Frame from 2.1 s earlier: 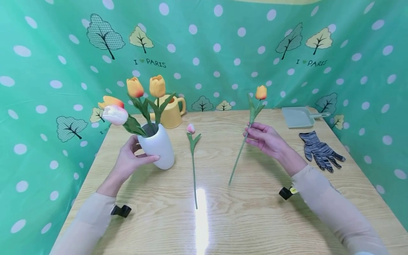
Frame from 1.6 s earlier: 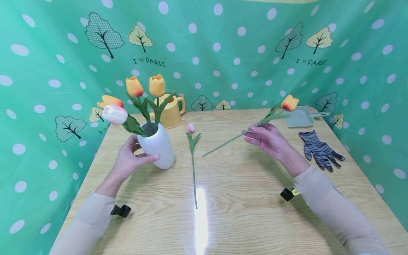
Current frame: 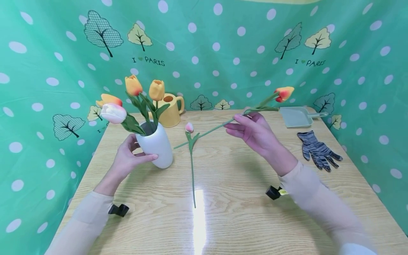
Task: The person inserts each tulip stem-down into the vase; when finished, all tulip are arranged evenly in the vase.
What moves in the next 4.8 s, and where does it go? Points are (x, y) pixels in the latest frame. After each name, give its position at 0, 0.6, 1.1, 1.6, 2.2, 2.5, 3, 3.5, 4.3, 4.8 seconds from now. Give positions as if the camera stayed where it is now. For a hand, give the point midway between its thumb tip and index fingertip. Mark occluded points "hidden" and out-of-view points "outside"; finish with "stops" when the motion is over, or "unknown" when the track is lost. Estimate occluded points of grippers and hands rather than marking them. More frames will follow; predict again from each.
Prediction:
yellow-orange tulip: (245, 114) (228, 106) (220, 101) (213, 101) (208, 104) (203, 103) (194, 99) (188, 96) (168, 98) (162, 102)
right hand: (238, 119) (217, 109) (205, 104) (196, 108) (191, 108) (186, 108) (178, 105) (174, 104) (160, 107) (156, 114)

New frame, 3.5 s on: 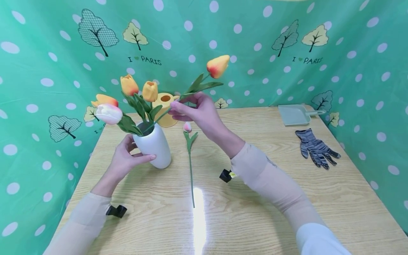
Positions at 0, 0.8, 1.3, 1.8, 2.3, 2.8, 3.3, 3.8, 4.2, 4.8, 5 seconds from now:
yellow-orange tulip: (185, 95) (165, 97) (159, 102) (159, 109) stops
right hand: (171, 104) (156, 107) (152, 114) (152, 122) (174, 133) (183, 147) (189, 157) (188, 160) stops

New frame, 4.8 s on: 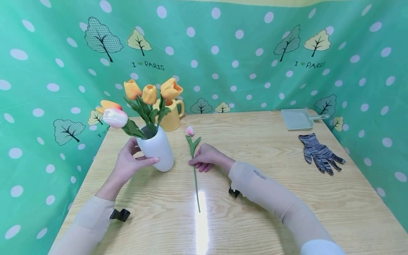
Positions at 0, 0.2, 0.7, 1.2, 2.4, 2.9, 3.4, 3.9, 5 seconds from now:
pink tulip: (193, 157) (194, 157) (195, 155) (196, 153) (213, 154) (230, 139) (245, 133) (255, 132) (263, 117)
right hand: (189, 165) (190, 165) (191, 161) (194, 158) (212, 158) (225, 145) (236, 139) (248, 136) (255, 118)

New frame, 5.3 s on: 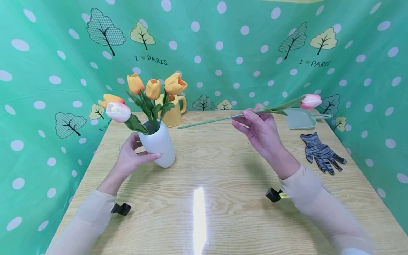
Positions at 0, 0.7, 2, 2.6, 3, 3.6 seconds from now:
pink tulip: (256, 112) (227, 103) (191, 109) (167, 107) (162, 111) (162, 115)
right hand: (246, 113) (213, 106) (177, 114) (158, 119) (155, 122) (167, 133)

